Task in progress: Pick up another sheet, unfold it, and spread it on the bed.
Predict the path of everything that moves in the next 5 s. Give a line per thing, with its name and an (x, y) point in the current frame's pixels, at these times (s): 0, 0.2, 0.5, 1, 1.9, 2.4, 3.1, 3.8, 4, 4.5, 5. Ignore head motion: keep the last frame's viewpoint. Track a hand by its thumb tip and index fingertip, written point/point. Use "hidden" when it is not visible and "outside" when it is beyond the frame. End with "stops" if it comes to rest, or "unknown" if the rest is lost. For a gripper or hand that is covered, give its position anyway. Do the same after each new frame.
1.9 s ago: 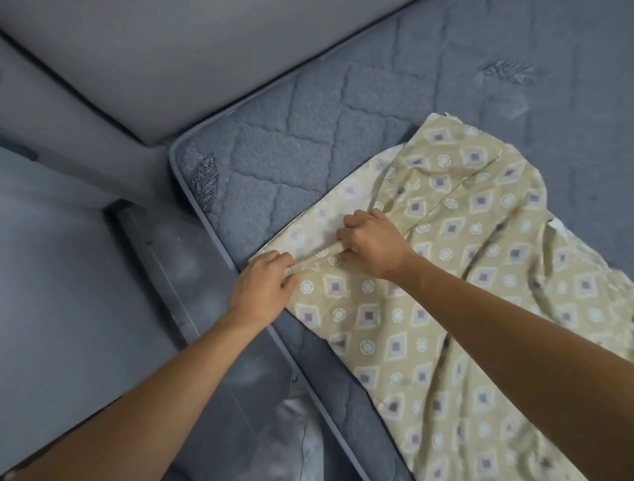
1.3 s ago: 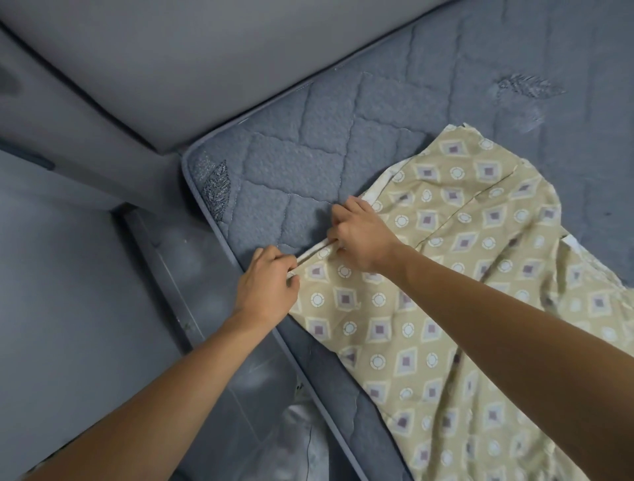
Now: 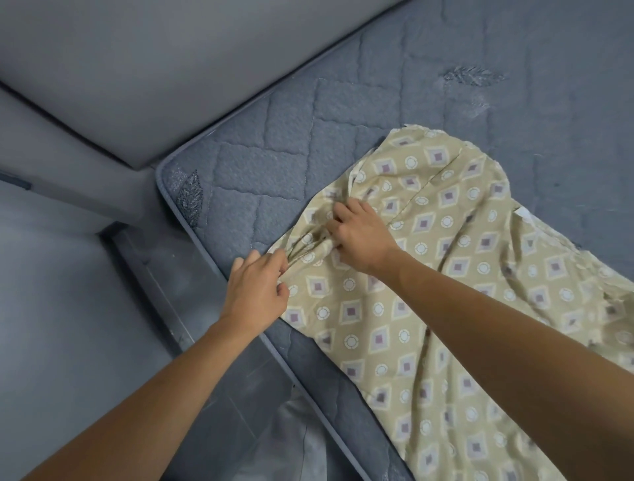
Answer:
beige diamond-patterned bed sheet: (451, 307) (476, 322) (557, 406) outside hidden hidden hidden outside outside outside outside
left hand: (279, 286)/(281, 276) (300, 282)/(303, 275) (384, 288)/(381, 292) outside unknown
right hand: (351, 248)/(343, 235) (370, 248)/(357, 234) (479, 274)/(477, 266) unknown

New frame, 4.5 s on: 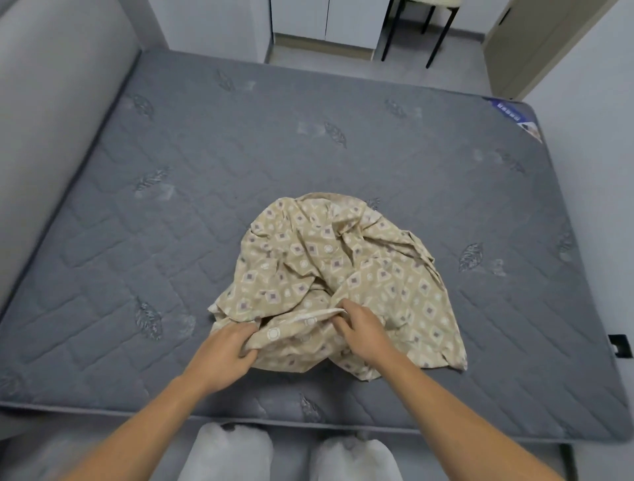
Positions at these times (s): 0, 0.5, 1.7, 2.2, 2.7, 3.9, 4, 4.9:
beige diamond-patterned bed sheet: (332, 283) (342, 282) (360, 299) (369, 304) (360, 311) (346, 337) (348, 335) (349, 329)
left hand: (256, 351)/(254, 348) (301, 336)/(304, 341) (285, 326)/(292, 331) (305, 334)/(310, 288) (262, 306)/(250, 315) (265, 253)/(269, 273) (277, 262)/(291, 241) (226, 334)/(224, 296)
right hand: (334, 317)/(338, 320) (317, 339)/(333, 338) (369, 357)/(369, 348) (343, 316)/(342, 321) (350, 321)/(354, 316) (341, 277)/(344, 273) (343, 278)/(347, 275) (301, 318)/(317, 326)

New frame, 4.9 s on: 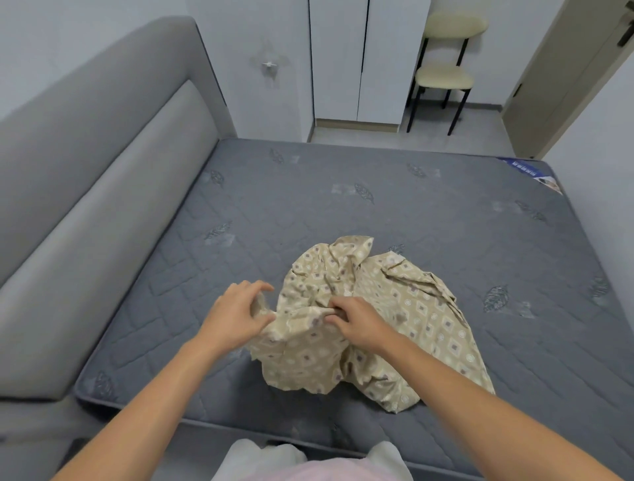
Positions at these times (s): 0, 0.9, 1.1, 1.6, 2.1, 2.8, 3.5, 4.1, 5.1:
beige diamond-patterned bed sheet: (362, 322) (346, 317) (350, 316) (352, 316) (347, 319) (361, 289) (401, 305) (443, 334) outside
left hand: (275, 317)/(275, 294) (272, 329)/(268, 312) (295, 317)/(290, 321) (301, 322)/(293, 310) (292, 286)/(290, 293) (295, 187)/(302, 190) (335, 236)/(327, 239) (395, 331)/(377, 309) outside
right hand: (327, 315)/(338, 320) (333, 308)/(336, 314) (316, 311)/(326, 319) (331, 317)/(351, 322) (361, 334)/(378, 333) (441, 260)/(450, 270) (479, 270)/(490, 278) (478, 297)/(470, 295) outside

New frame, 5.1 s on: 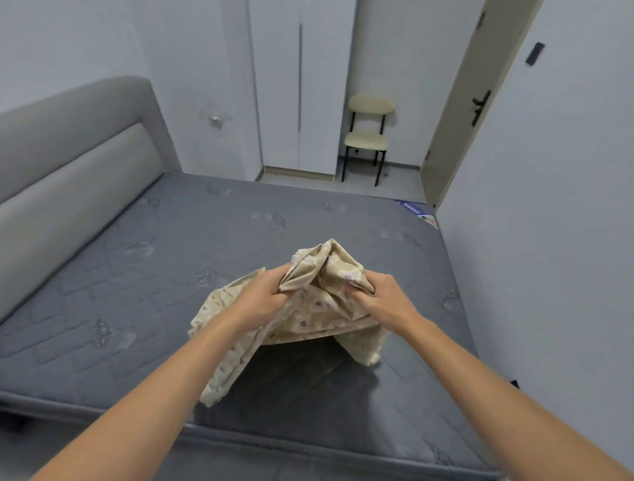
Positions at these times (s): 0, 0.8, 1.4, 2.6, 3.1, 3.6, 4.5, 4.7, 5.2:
beige diamond-patterned bed sheet: (302, 312) (365, 339) (148, 335) (97, 272) (135, 303) (161, 320) (171, 322) (170, 323) (182, 320)
left hand: (296, 285)/(306, 283) (320, 283)/(327, 279) (130, 287)/(130, 265) (15, 248)/(14, 250) (56, 302)/(47, 288) (150, 317)/(162, 299) (138, 311)/(142, 307) (152, 309)/(154, 304) (227, 341)/(237, 327)
right hand: (347, 288)/(354, 295) (379, 267)/(382, 263) (124, 275)/(123, 278) (103, 258)/(105, 260) (122, 310)/(130, 301) (185, 330)/(197, 309) (184, 301)/(183, 303) (185, 311)/(187, 311) (243, 346)/(262, 331)

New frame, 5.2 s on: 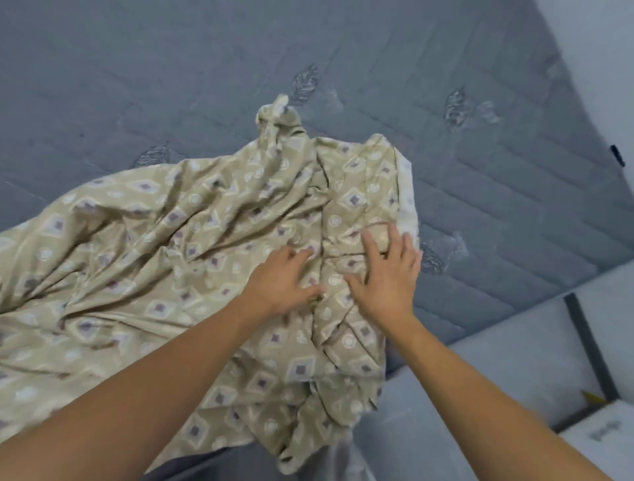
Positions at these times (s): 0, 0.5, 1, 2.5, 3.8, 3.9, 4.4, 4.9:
beige diamond-patterned bed sheet: (203, 293) (246, 294) (180, 274) (318, 256) (442, 205) (473, 193) (479, 185) (478, 166)
left hand: (325, 285)/(311, 248) (351, 281)/(336, 262) (259, 176)/(231, 156) (419, 215)/(411, 220) (550, 194)/(529, 190) (571, 180)/(545, 175) (543, 188)/(556, 153) (566, 111)/(569, 105)
right hand: (349, 274)/(366, 235) (391, 266)/(391, 259) (305, 160)/(299, 148) (459, 131)/(447, 115) (563, 167)/(583, 176) (597, 156)/(615, 167) (596, 179)/(593, 169) (564, 152)/(561, 156)

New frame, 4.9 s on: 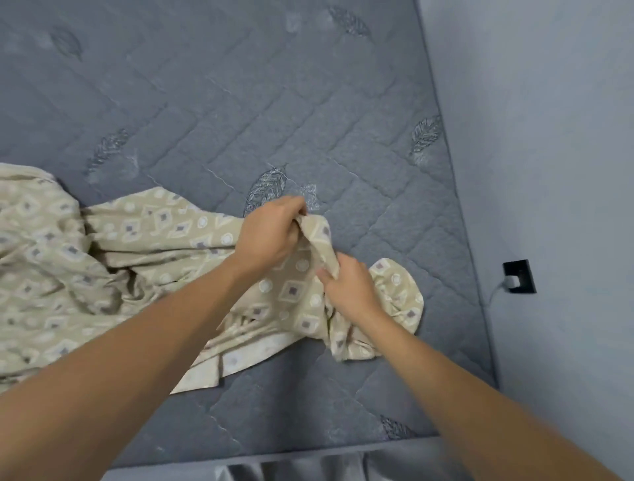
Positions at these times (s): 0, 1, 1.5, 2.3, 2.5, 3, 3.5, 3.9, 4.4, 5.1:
beige diamond-patterned bed sheet: (149, 273) (204, 256) (270, 280) (331, 263) (338, 255) (199, 269) (199, 269) (199, 269) (199, 269) outside
left hand: (291, 223)/(301, 216) (306, 290)/(303, 267) (374, 305)/(372, 297) (387, 160)/(387, 154) (407, 155)/(427, 125) (203, 291)/(192, 265) (50, 381)/(43, 370) outside outside outside
right hand: (316, 268)/(322, 271) (372, 240)/(371, 230) (430, 310)/(453, 288) (453, 183)/(454, 194) (498, 188)/(510, 184) (268, 293)/(276, 261) (131, 347)/(133, 324) (17, 348)/(23, 345) outside outside

